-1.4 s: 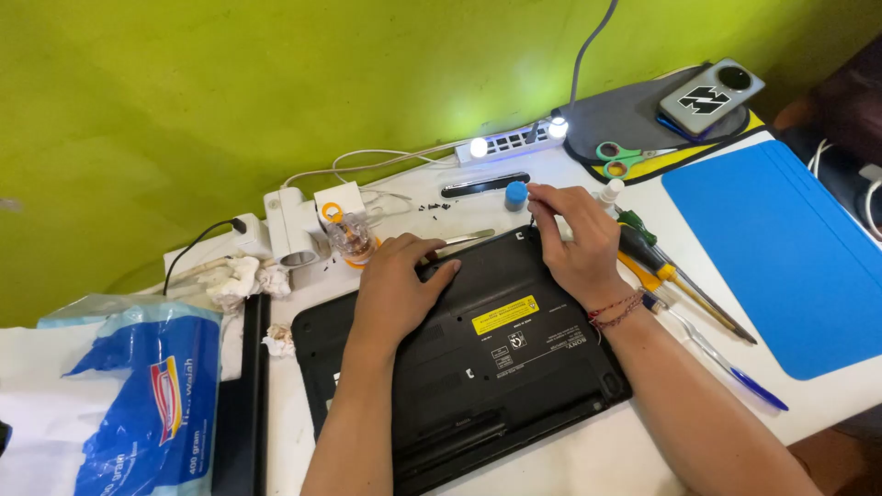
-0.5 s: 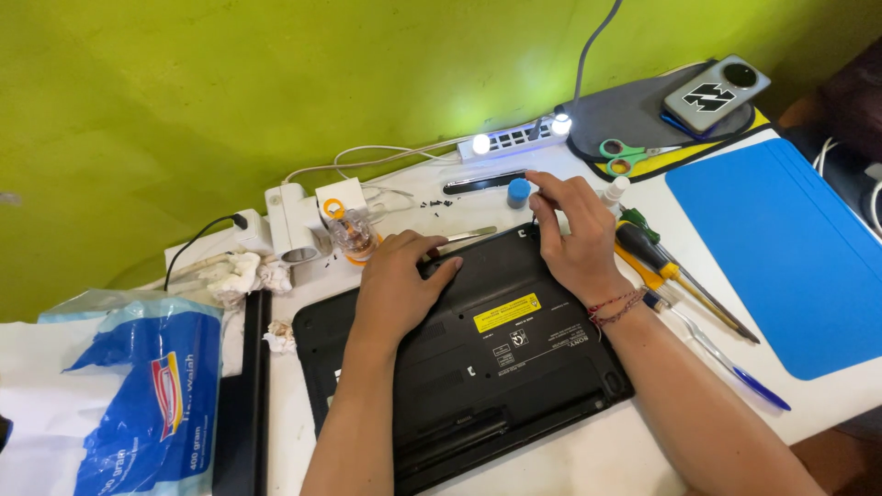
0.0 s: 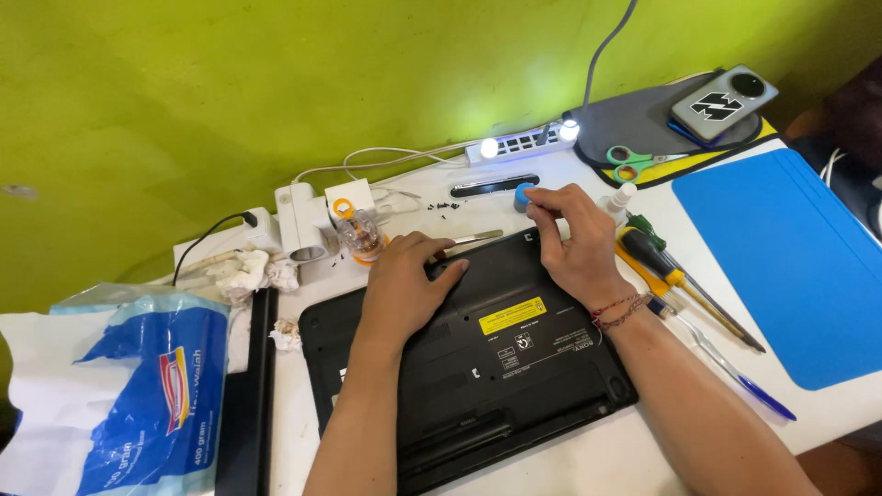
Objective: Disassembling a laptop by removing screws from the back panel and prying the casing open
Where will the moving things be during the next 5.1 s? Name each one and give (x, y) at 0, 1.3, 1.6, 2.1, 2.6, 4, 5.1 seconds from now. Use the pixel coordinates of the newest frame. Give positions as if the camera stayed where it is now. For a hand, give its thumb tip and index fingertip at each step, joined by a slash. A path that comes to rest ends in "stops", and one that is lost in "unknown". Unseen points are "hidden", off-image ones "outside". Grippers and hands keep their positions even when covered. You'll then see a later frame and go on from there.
small silver precision screwdriver: (532, 208) (475, 203) (473, 203) (479, 197) (536, 233) (527, 240) (525, 247)
tiny black screw: hidden hidden (442, 214) (451, 206) (499, 239) (486, 252) (477, 261)
left hand: (463, 263)/(453, 246) (464, 262)/(451, 243) (462, 259)/(451, 244) (455, 251)/(447, 237) (469, 266)/(458, 234) (466, 262)/(467, 256) (470, 269)/(471, 263)
right hand: (533, 205)/(530, 193) (478, 199)/(497, 194) (475, 203)/(493, 198) (481, 195)/(501, 191) (547, 225)/(561, 226) (530, 236)/(544, 232) (523, 248)/(520, 219)

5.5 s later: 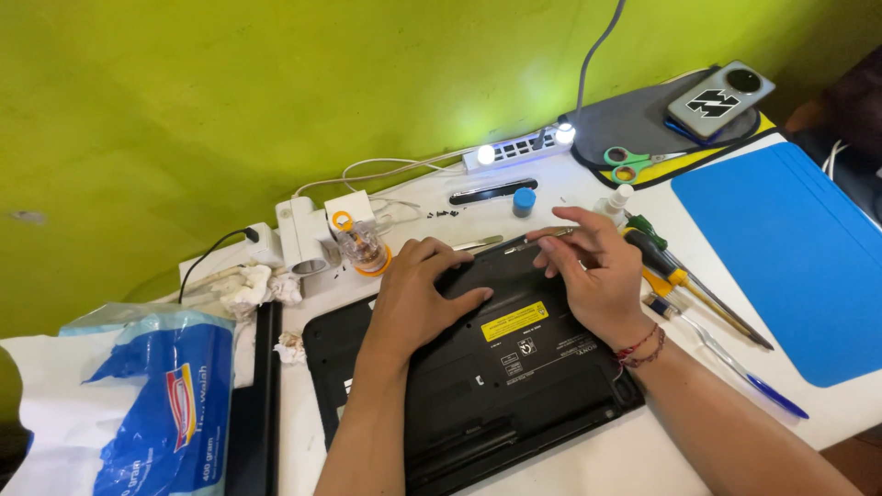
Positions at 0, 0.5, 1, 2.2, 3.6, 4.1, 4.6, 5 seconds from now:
small silver precision screwdriver: (550, 236) (606, 246) (584, 246) (556, 251) stops
tiny black screw: (506, 254) (574, 267) (570, 266) hidden hidden hidden hidden hidden
right hand: (548, 238)/(555, 208) (625, 233)/(641, 207) (586, 238)/(586, 216) (561, 253)/(555, 229) (566, 246)/(567, 233) (561, 248)/(563, 238) stops

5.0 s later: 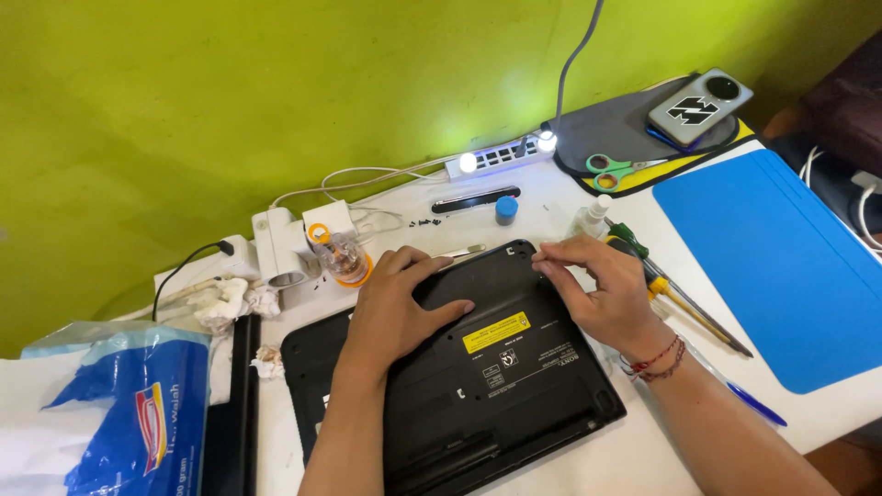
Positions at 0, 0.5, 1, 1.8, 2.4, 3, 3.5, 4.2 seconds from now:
small silver precision screwdriver: (539, 256) (540, 257) (545, 258) (452, 201) (449, 202) (395, 239) (288, 301) (298, 304)
tiny black screw: hidden hidden hidden hidden (428, 225) (370, 264) (270, 349) (283, 343)
left hand: (467, 308)/(452, 262) (468, 308)/(452, 262) (465, 306)/(451, 264) (350, 377)/(351, 362) (319, 371)/(332, 367) (305, 363)/(293, 349) (293, 354)/(273, 338) (292, 353)/(287, 343)
right hand: (537, 258)/(540, 249) (537, 261)/(546, 248) (542, 266)/(552, 250) (443, 188)/(457, 191) (442, 196)/(456, 195) (393, 217)/(412, 210) (272, 296)/(292, 283) (284, 300)/(300, 288)

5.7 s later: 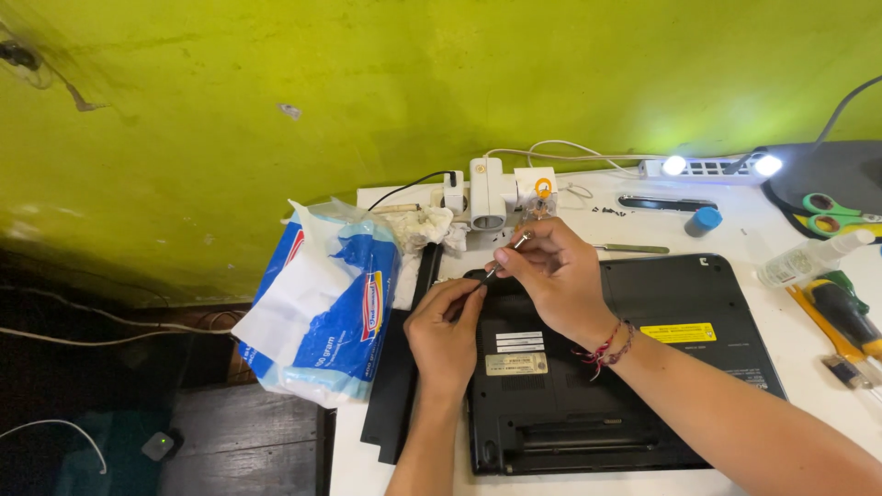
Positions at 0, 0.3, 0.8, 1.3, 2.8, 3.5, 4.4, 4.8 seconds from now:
small silver precision screwdriver: (507, 255) (505, 256) (489, 253) (484, 254) (467, 249) (467, 249) (459, 252) (456, 257)
tiny black screw: (484, 282) (481, 285) (458, 282) (455, 284) hidden hidden hidden hidden
left hand: (483, 288)/(478, 282) (486, 293)/(476, 279) (458, 294)/(440, 267) (459, 293)/(441, 264) (465, 291)/(458, 260) (459, 293)/(459, 261) stops
right hand: (503, 253)/(514, 243) (503, 254)/(518, 230) (490, 246)/(500, 227) (487, 246)/(496, 227) (469, 255)/(458, 234) (467, 251)/(455, 231) (461, 246)/(449, 230) (462, 249)/(449, 240)

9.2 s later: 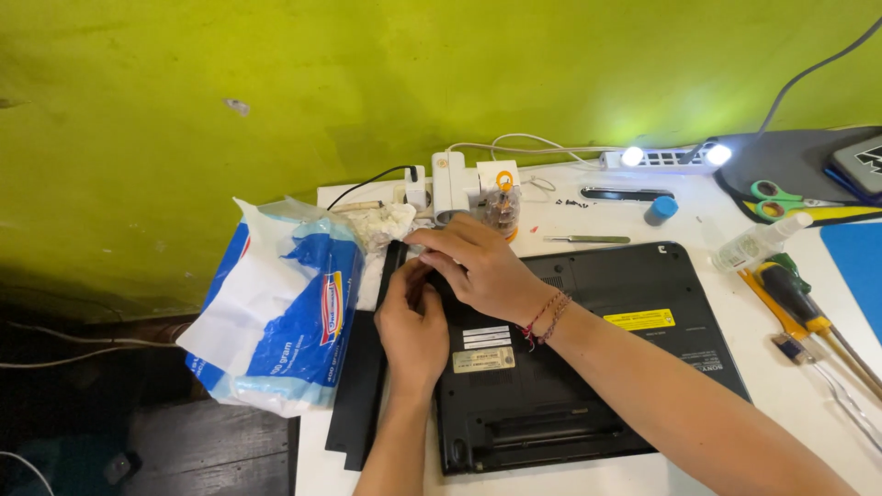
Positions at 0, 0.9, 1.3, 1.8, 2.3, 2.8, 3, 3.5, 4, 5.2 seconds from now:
small silver precision screwdriver: (416, 254) (595, 174) (589, 182) (588, 194) (514, 253) (489, 257) (491, 254) (487, 260) (487, 261) (475, 274)
tiny black screw: hidden hidden hidden (558, 216) (487, 280) (461, 273) (462, 272) (457, 288) stops
left hand: (427, 286)/(422, 259) (435, 286)/(433, 262) (434, 284)/(431, 261) (435, 285)/(442, 264) (414, 301)/(434, 273) (457, 292)/(450, 277) (453, 287)/(452, 279) (462, 293)/(455, 292) stops
right hand: (424, 252)/(409, 237) (600, 159)/(608, 150) (595, 166)/(597, 156) (608, 165)/(603, 157) (517, 239)/(511, 232) (499, 242)/(492, 239) (499, 239)/(495, 237) (500, 241)/(489, 235) (499, 243)/(488, 240) (483, 262)/(466, 251)

